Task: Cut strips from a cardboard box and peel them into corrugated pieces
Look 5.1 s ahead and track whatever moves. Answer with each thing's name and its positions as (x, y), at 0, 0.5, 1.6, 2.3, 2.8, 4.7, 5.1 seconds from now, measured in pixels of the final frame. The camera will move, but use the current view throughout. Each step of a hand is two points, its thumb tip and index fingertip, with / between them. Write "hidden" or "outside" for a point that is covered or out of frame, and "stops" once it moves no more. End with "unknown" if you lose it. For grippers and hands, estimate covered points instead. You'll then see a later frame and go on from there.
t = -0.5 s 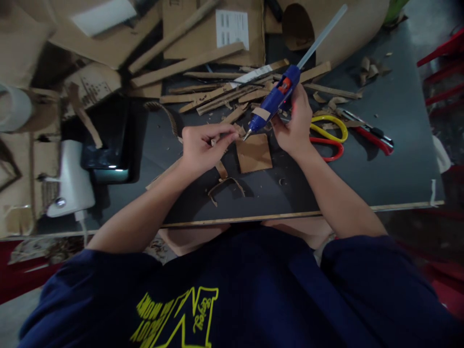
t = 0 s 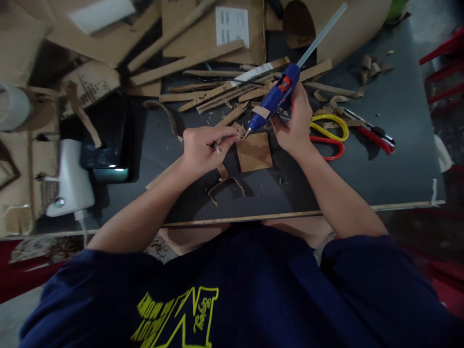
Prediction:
small corrugated cardboard strip: (218, 147) (219, 150) (220, 152) (192, 129) (217, 139) (210, 134) (186, 114)
left hand: (235, 136)/(238, 137) (236, 137)/(239, 139) (237, 139)/(239, 142) (230, 128)/(228, 130) (243, 144)/(235, 143) (249, 139)/(236, 141) (222, 113)/(214, 118)

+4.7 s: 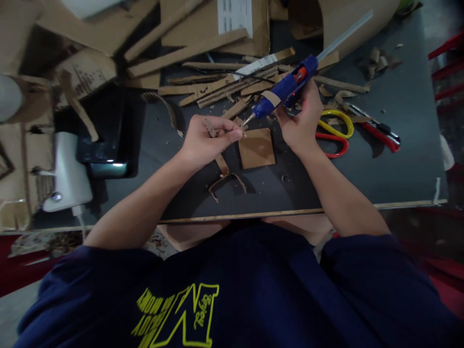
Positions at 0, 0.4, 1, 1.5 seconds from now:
blue hot glue gun: (286, 86) (285, 88) (284, 90) (277, 90)
small corrugated cardboard strip: (212, 129) (186, 107) (214, 142) (231, 164)
left hand: (252, 134)/(238, 136) (225, 106)/(215, 112) unknown

